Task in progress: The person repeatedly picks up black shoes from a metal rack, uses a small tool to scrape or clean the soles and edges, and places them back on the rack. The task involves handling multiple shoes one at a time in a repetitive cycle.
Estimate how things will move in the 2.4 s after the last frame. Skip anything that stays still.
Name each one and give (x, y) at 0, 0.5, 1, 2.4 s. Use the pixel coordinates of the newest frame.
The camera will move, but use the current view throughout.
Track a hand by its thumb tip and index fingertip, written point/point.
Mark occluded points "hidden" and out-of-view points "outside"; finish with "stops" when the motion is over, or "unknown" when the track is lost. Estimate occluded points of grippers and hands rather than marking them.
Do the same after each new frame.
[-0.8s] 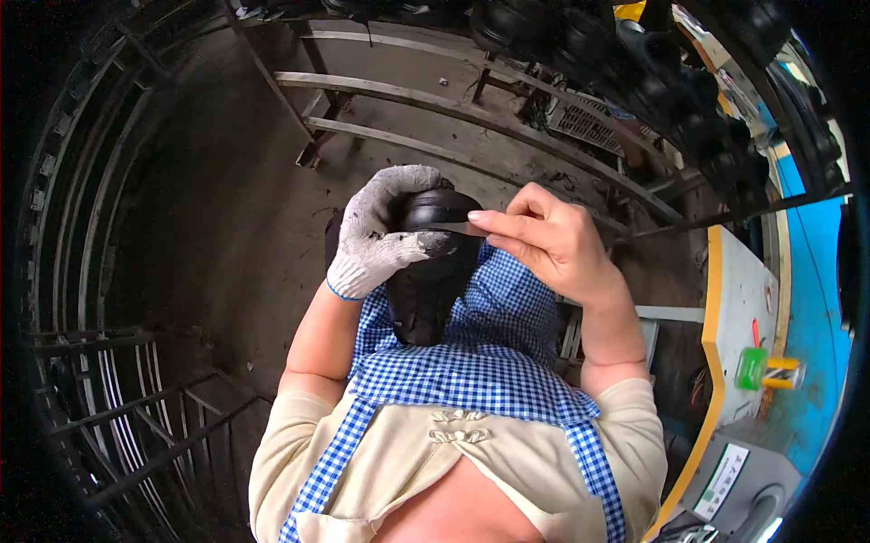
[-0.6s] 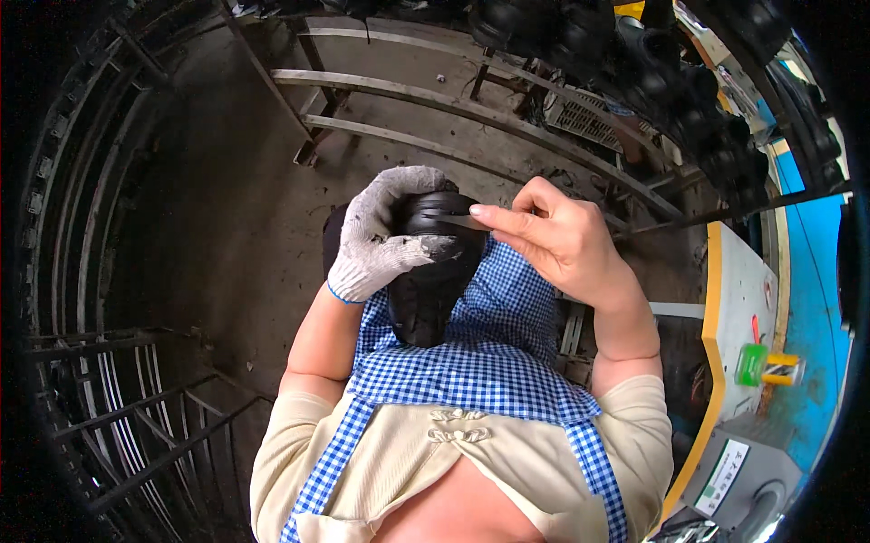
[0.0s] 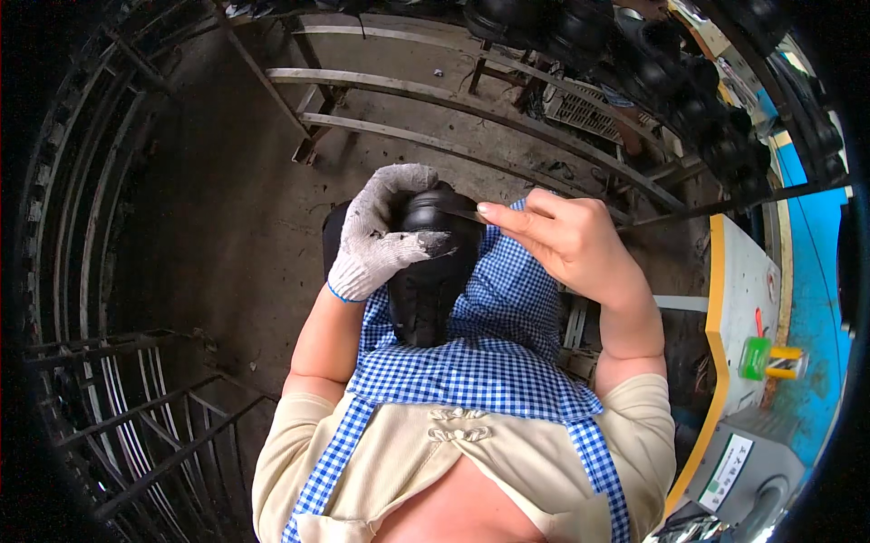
black leather shoe: (432, 265) (426, 260) (399, 219) (468, 208)
small metal scraping blade: (470, 216) (483, 198) hidden hidden
left hand: (450, 246)/(426, 177) (439, 237)/(414, 172) (281, 158)/(320, 141) (461, 229)/(469, 202)
right hand: (514, 234)/(489, 210) (525, 222)/(502, 194) (479, 296)/(495, 224) (502, 232)/(503, 204)

